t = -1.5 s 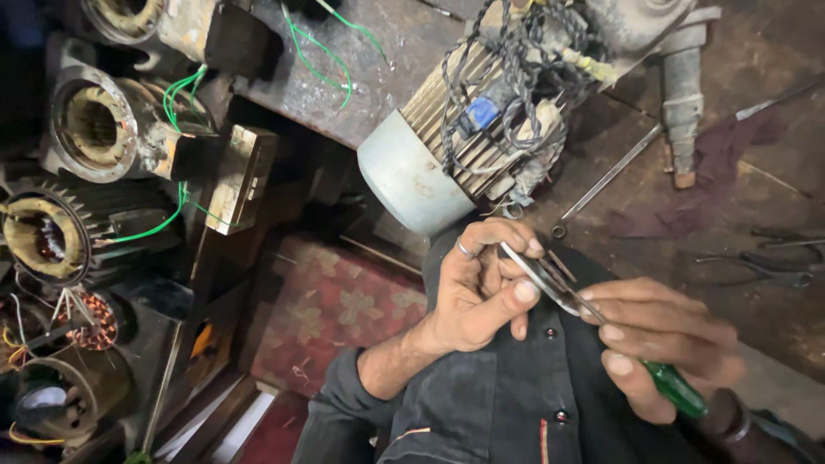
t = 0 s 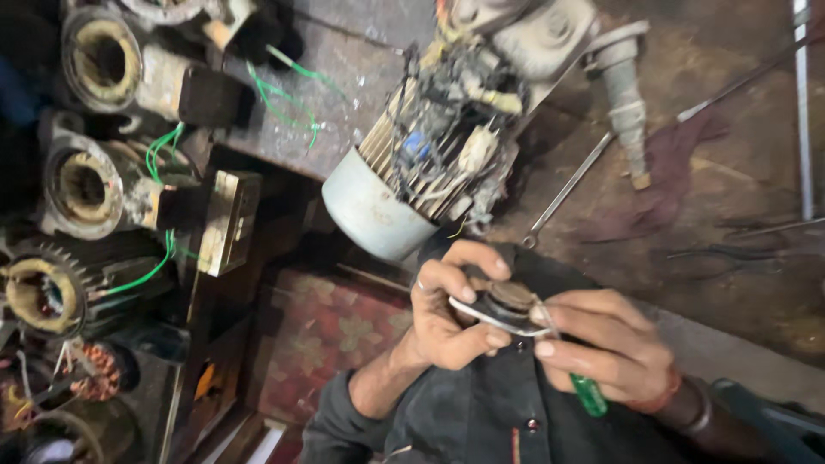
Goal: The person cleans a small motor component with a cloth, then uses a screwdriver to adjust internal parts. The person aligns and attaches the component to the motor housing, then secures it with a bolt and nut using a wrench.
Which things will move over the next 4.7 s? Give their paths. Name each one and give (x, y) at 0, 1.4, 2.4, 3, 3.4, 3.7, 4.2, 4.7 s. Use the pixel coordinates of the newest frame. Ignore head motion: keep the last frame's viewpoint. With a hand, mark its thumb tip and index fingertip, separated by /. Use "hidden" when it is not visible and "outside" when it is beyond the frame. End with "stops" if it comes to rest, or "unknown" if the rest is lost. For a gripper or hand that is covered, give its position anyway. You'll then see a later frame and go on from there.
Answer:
oval black valve plate with brass disc and spring: (503, 308) (513, 304) (500, 297) (506, 309) (508, 316) (505, 313) (489, 321) (497, 288)
small green-handled screwdriver: (575, 371) (627, 280) (579, 318) (575, 337) (580, 332) (587, 316) (570, 320) (574, 287)
left hand: (502, 334)/(465, 291) (512, 330)/(498, 294) (521, 327)/(508, 271) (537, 348)/(521, 289) (535, 344)/(516, 309) (528, 355)/(514, 308) (499, 396)/(497, 326) (525, 349)/(503, 292)
right hand: (539, 358)/(547, 345) (586, 256)/(608, 245) (524, 329)/(564, 297) (520, 335)/(574, 313) (522, 329)/(576, 303) (521, 320)/(572, 295) (518, 312)/(560, 298) (508, 253)/(551, 258)

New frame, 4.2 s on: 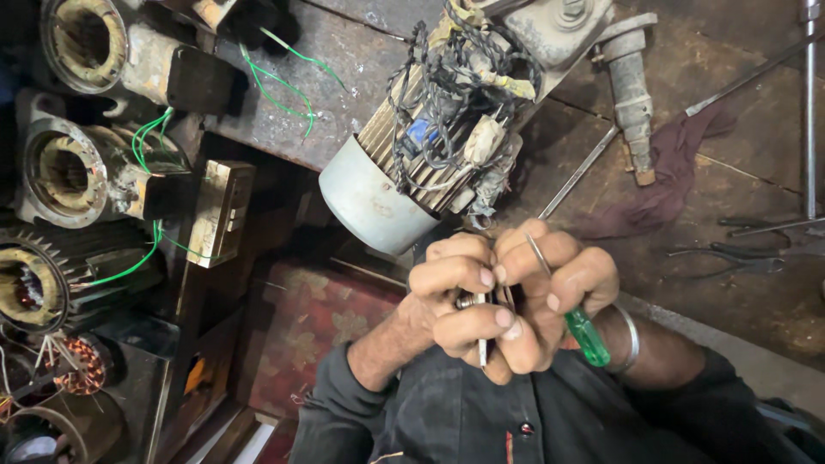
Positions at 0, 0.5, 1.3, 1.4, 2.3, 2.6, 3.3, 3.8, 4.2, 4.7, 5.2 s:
oval black valve plate with brass disc and spring: (489, 309) (498, 276) (534, 264) (540, 262) (530, 266) (551, 287) (530, 276) (532, 270) (545, 283) (543, 281) (536, 268)
small green-handled screwdriver: (571, 309) (580, 277) (625, 291) (628, 291) (612, 296) (624, 325) (586, 350) (600, 302) (617, 304) (619, 293) (629, 300)
left hand: (498, 384)/(498, 314) (524, 338)/(505, 279) (548, 294)/(557, 238) (554, 289)/(562, 235) (539, 296)/(545, 228) (554, 321)/(563, 255) (520, 317)/(553, 256) (540, 296)/(535, 228) (554, 312)/(559, 251) (551, 298)/(558, 245) (534, 311)/(545, 230)
right hand: (518, 300)/(562, 287) (510, 241)/(554, 246) (563, 279)/(597, 265) (554, 291)/(603, 272) (544, 291)/(591, 276) (553, 311)/(599, 307) (533, 303)/(571, 328) (544, 286)/(572, 277) (553, 294)/(592, 278) (559, 258)/(595, 266) (556, 299)/(600, 275)

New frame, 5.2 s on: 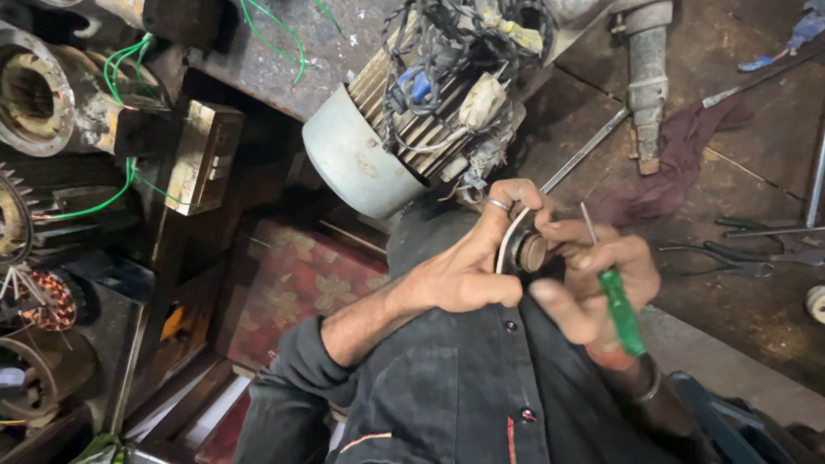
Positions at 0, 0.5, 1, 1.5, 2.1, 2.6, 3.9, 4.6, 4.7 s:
oval black valve plate with brass disc and spring: (521, 246) (528, 239) (535, 209) (540, 213) (610, 208) (626, 230) (576, 223) (577, 236) (575, 236)
small green-handled screwdriver: (614, 287) (684, 298) (729, 208) (736, 198) (736, 198) (736, 198) (784, 209) (729, 308) (707, 313)
left hand: (513, 291)/(534, 206) (500, 286)/(553, 206) (502, 218)/(565, 182) (541, 260)/(548, 165) (586, 252)/(586, 170) (601, 271)/(601, 202) (571, 257)/(577, 188) (585, 274)/(583, 201) (583, 276)/(581, 205)
right hand: (537, 281)/(587, 260) (623, 246)/(660, 253) (737, 219)/(748, 209) (553, 255)/(578, 242) (632, 223)/(637, 206) (659, 250)/(661, 238) (761, 263)/(787, 243) (719, 291)/(682, 327) (736, 303)/(646, 304)

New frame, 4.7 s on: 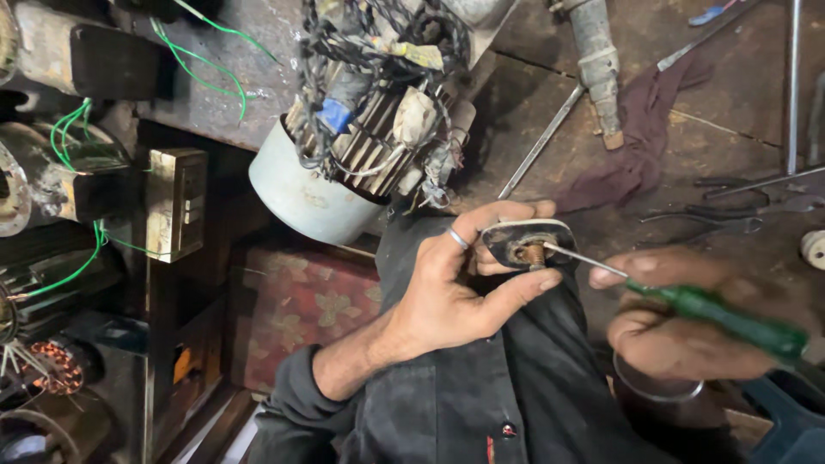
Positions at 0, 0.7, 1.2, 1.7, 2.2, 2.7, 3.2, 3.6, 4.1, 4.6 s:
oval black valve plate with brass disc and spring: (530, 242) (535, 251) (535, 252) (533, 265) (534, 273) (538, 275) (530, 269) (551, 280) (564, 298) (572, 318)
small green-handled screwdriver: (677, 300) (665, 324) (738, 301) (694, 267) (671, 262) (670, 258) (723, 246) (748, 211) (675, 151) (675, 151)
left hand: (545, 282)/(529, 210) (546, 292)/(540, 216) (533, 285)/(535, 229) (530, 294)/(533, 249) (533, 301)/(540, 256) (537, 303)/(546, 259) (536, 295)/(544, 252) (553, 315)/(564, 272) (557, 322)/(588, 321) (534, 337)/(535, 329)
right hand: (707, 284)/(618, 298) (694, 336)/(666, 280) (723, 304)/(776, 267) (717, 264)/(745, 229) (657, 261)/(719, 219) (672, 258)/(694, 228) (711, 241)/(747, 202) (706, 205)/(708, 189) (635, 262)/(648, 219) (607, 326)/(621, 315)

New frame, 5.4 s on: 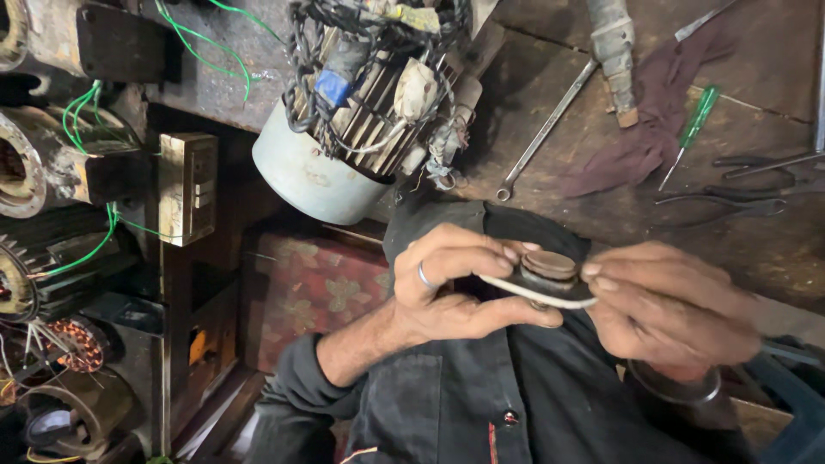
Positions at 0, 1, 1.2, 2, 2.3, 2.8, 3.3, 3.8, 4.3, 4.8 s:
oval black valve plate with brass disc and spring: (543, 278) (539, 229) (549, 216) (744, 4) outside outside outside outside outside (592, 189)
left hand: (547, 317)/(502, 264) (529, 257)/(502, 202) (530, 255)/(509, 192) (315, 167)/(290, 167) (316, 170)/(296, 171) (314, 171)/(294, 172) (316, 171)/(298, 175) (314, 168)/(298, 172) (318, 169)/(302, 173) (558, 296)/(532, 168)
right hand: (587, 273)/(603, 275) (569, 242)/(595, 225) (585, 227)/(595, 211) (702, 61)/outside outside outside outside outside outside (684, 166)/(586, 83)

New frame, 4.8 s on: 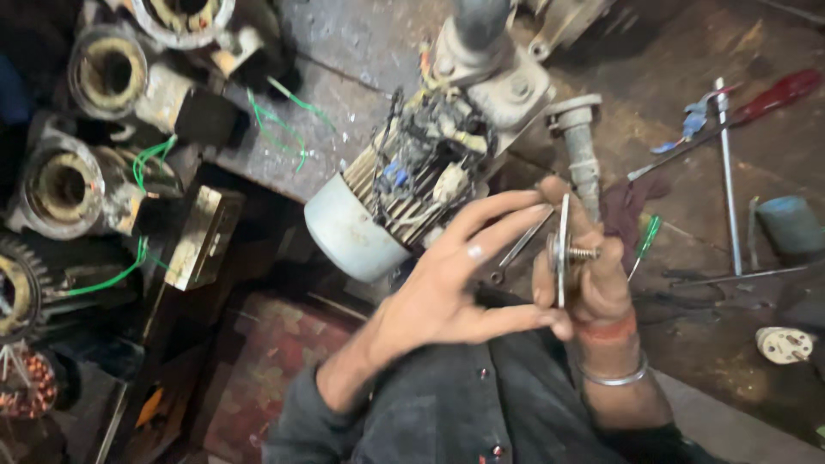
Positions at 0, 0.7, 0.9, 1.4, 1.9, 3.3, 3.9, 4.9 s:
oval black valve plate with brass disc and spring: (565, 253) (553, 280) (547, 289) (547, 291) (542, 291) (534, 285) (535, 282) (533, 268)
left hand: (540, 325)/(528, 225) (559, 344)/(558, 234) (552, 355)/(556, 245) (554, 359)/(555, 251) (553, 351)/(549, 250) (553, 342)/(538, 245) (552, 329)/(538, 245) (541, 326)/(523, 223)
right hand: (623, 246)/(560, 188) (587, 287)/(552, 216) (584, 292)/(546, 224) (578, 289)/(545, 229) (573, 287)/(539, 228) (580, 299)/(552, 232) (559, 294)/(562, 270) (551, 279)/(555, 264)

